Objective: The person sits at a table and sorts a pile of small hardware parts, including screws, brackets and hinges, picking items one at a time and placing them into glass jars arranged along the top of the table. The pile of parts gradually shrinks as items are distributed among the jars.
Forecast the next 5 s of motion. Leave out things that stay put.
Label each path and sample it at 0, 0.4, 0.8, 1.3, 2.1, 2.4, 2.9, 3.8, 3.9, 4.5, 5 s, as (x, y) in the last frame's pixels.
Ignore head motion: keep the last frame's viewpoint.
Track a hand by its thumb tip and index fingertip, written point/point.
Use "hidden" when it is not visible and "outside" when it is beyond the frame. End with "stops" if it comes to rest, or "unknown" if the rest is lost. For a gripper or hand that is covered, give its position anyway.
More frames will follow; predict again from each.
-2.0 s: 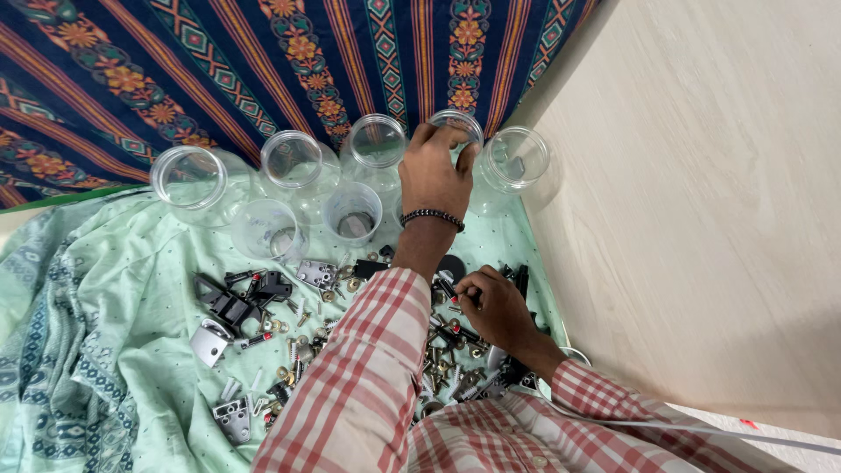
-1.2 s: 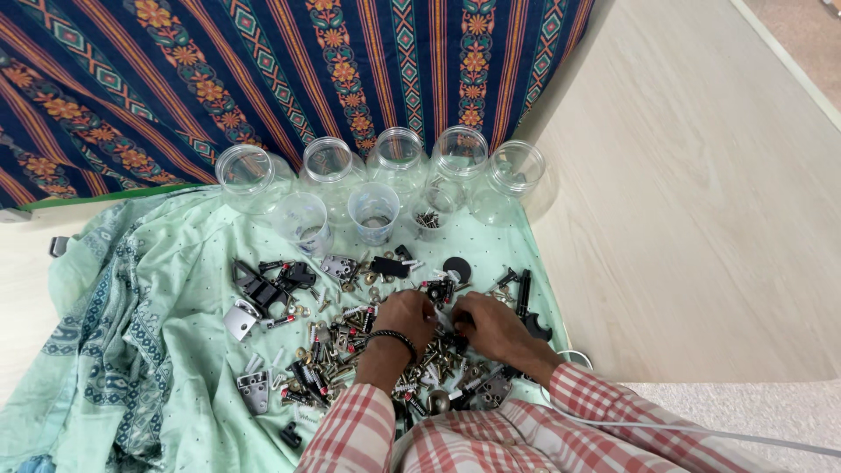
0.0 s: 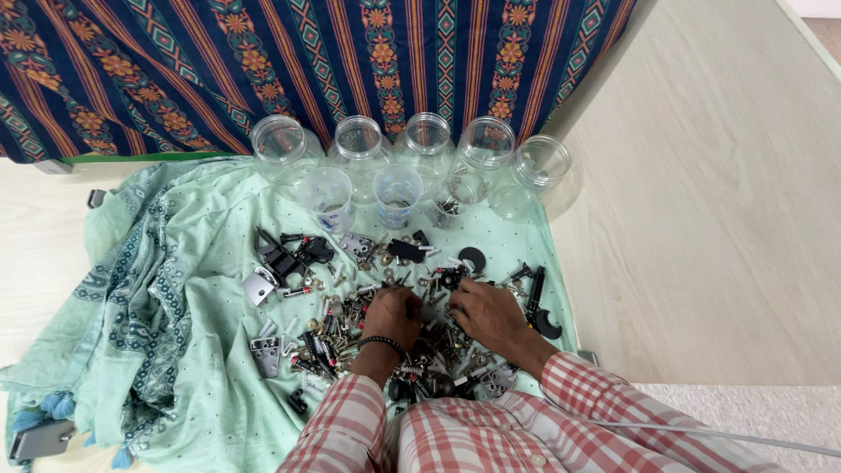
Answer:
black round plastic part: (449, 277) (449, 277) (449, 277) (449, 277) (449, 277) (443, 275) (446, 271) (409, 295) (407, 297) (393, 318) hidden
small dark screw: hidden hidden hidden hidden (462, 258) (464, 233) (451, 188) hidden hidden hidden hidden
left hand: (418, 315)/(416, 308) (415, 307)/(409, 300) (418, 304)/(408, 299) (418, 303)/(409, 300) (421, 293)/(418, 289) (447, 286)/(443, 274) (449, 308)/(456, 282) (418, 301)/(418, 290) (421, 300)/(418, 289) (402, 316)/(399, 307) (339, 307)/(329, 278)
right hand: (455, 314)/(455, 306) (456, 314)/(458, 307) (460, 317)/(460, 306) (462, 314)/(466, 301) (464, 264)/(462, 261) (466, 234)/(469, 233) (452, 188)/(454, 180) (445, 302)/(442, 288) (448, 322)/(443, 305) (438, 323)/(435, 306) (374, 299)/(371, 285)

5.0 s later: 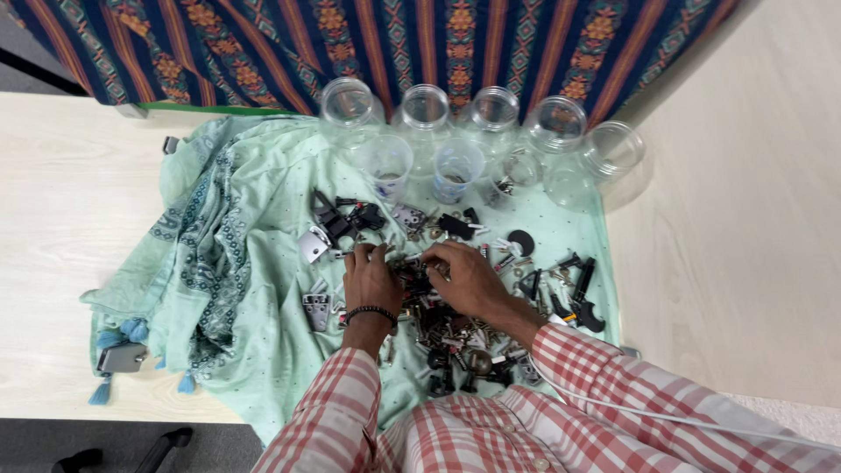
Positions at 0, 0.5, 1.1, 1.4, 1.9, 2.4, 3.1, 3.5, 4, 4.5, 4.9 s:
small dark screw: hidden hidden hidden hidden hidden hidden hidden (506, 255) (544, 198) hidden hidden
thin dark screw: hidden hidden hidden hidden hidden hidden hidden (492, 249) (530, 224) (550, 185) hidden
left hand: (391, 276)/(383, 247) (353, 248)/(350, 238) (355, 243)/(349, 227) (353, 248)/(350, 227) (360, 234)/(352, 228) (375, 233)/(356, 229) (426, 259)/(416, 248) (486, 256)/(487, 248) (521, 232)/(519, 227) (542, 192)/(540, 186) (550, 185)/(547, 168)
right hand: (429, 272)/(425, 258) (373, 243)/(372, 229) (368, 242)/(369, 238) (374, 251)/(379, 236) (378, 260)/(386, 242) (414, 267)/(422, 261) (486, 284)/(488, 265) (509, 266)/(510, 257) (550, 207)/(553, 205) (568, 200)/(568, 201) (564, 248)/(565, 250)

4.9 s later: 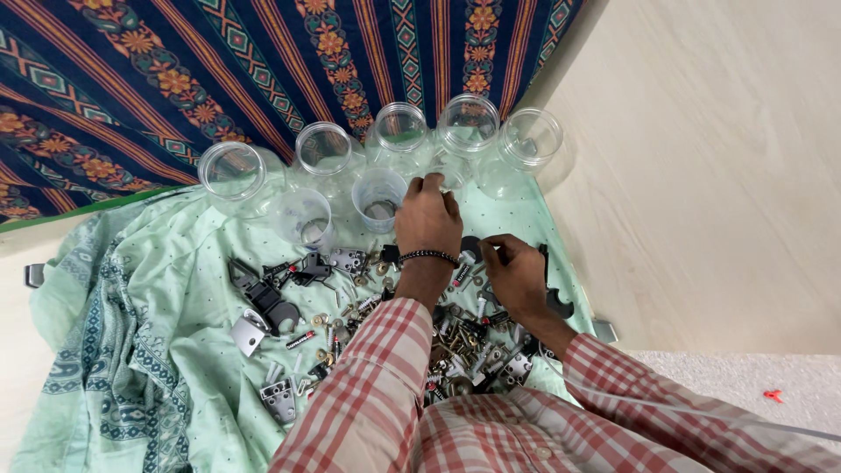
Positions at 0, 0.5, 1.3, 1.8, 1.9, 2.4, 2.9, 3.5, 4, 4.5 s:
long metal screw: hidden hidden hidden hidden hidden hidden (475, 283) (484, 138) hidden hidden
metal screw: hidden hidden hidden hidden hidden hidden hidden (477, 249) (487, 133) hidden
left hand: (448, 195)/(439, 178) (444, 342)/(435, 311) (431, 325)/(413, 306) (428, 331)/(423, 316) (432, 325)/(429, 311) (448, 321)/(436, 302) (458, 314)/(443, 298) (475, 254)/(475, 249) (490, 137)/(478, 132) (482, 132)/(472, 110)
right hand: (483, 247)/(485, 247) (474, 339)/(480, 325) (466, 335)/(475, 326) (484, 309)/(483, 299) (496, 304)/(494, 296) (487, 286)/(480, 268) (479, 288)/(482, 282) (488, 152)/(498, 147) (499, 185)/(502, 180) (494, 242)/(495, 236)

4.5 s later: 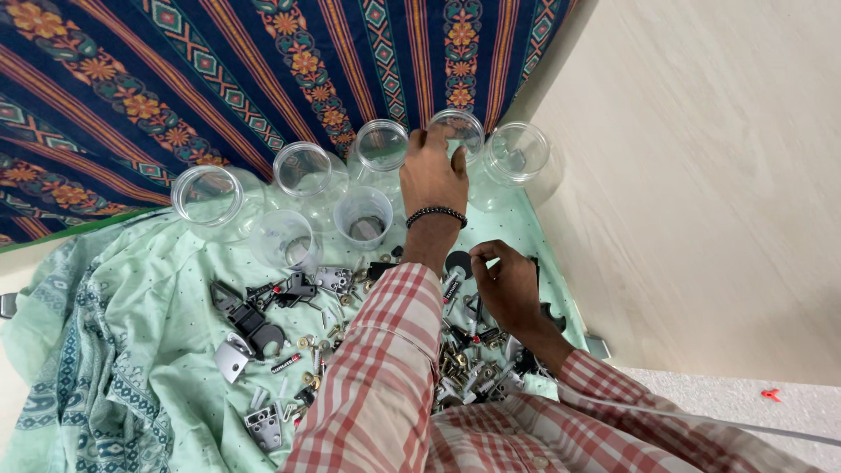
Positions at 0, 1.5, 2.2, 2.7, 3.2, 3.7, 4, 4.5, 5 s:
metal screw: hidden hidden hidden hidden (453, 279) (465, 175) (456, 133) hidden hidden
metal screw: hidden hidden hidden hidden (446, 290) (463, 263) (466, 251) (464, 172) hidden
left hand: (459, 152)/(449, 130) (420, 327)/(424, 302) (428, 328)/(433, 309) (438, 328)/(429, 300) (454, 294)/(443, 284) (467, 272)/(456, 261) (471, 254)/(458, 246) (466, 176)/(452, 170) (463, 155)/(462, 128)
right hand: (476, 259)/(477, 253) (464, 329)/(453, 312) (465, 330)/(456, 311) (465, 323)/(454, 303) (459, 294)/(455, 279) (472, 182)/(470, 167) (460, 142)/(463, 134) (480, 180)/(474, 166) (488, 249)/(478, 229)

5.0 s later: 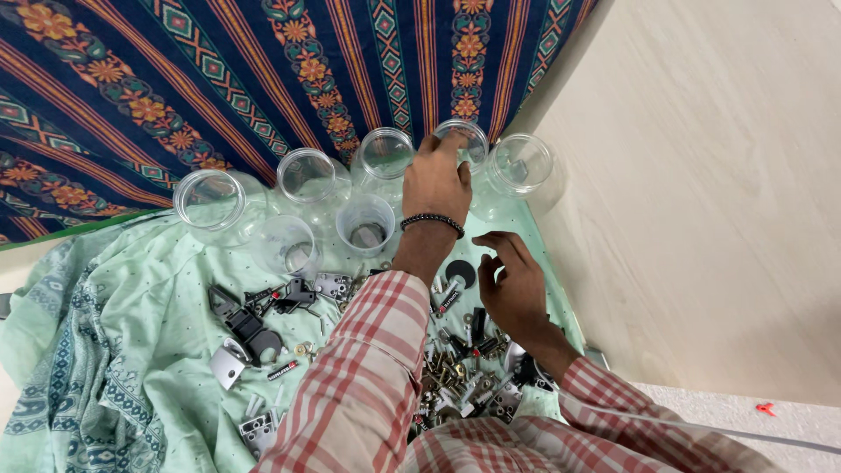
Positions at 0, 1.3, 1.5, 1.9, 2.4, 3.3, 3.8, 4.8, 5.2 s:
silver screw: hidden hidden hidden hidden hidden (468, 336) (471, 322) (481, 150) hidden
metal screw: hidden hidden hidden hidden hidden hidden hidden (469, 181) (463, 144)
left hand: (464, 166)/(463, 139) (425, 378)/(424, 347) (424, 373)/(424, 350) (411, 367)/(416, 351) (411, 360)/(413, 341) (448, 367)/(446, 361) (456, 355)/(455, 341) (469, 184)/(464, 180) (460, 148)/(453, 140)
right hand: (487, 261)/(478, 241) (473, 382)/(452, 351) (471, 386)/(452, 360) (467, 380)/(452, 360) (462, 360)/(455, 345) (469, 342)/(474, 324) (472, 327)/(472, 316) (492, 164)/(482, 154) (487, 154)/(478, 139)

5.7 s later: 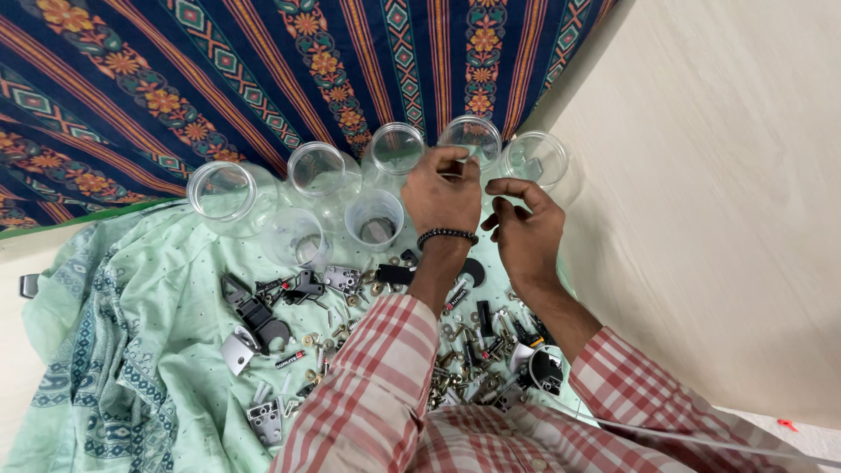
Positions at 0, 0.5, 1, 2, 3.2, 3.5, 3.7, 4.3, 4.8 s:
silver screw: hidden hidden hidden (461, 277) (483, 146) hidden hidden hidden hidden
left hand: (472, 160)/(464, 156) (448, 293)/(443, 285) (431, 372)/(427, 355) (453, 339)/(448, 326) (472, 165)/(464, 155) (481, 154)/(479, 142) (487, 166)/(485, 151) (460, 312)/(459, 303) (435, 375)/(444, 353)
right hand: (499, 201)/(490, 189) (459, 298)/(452, 289) (464, 375)/(448, 354) (463, 286)/(462, 287) (483, 148)/(491, 146) (492, 172)/(498, 170) (494, 187)/(501, 183) (466, 314)/(465, 301) (470, 375)/(466, 356)

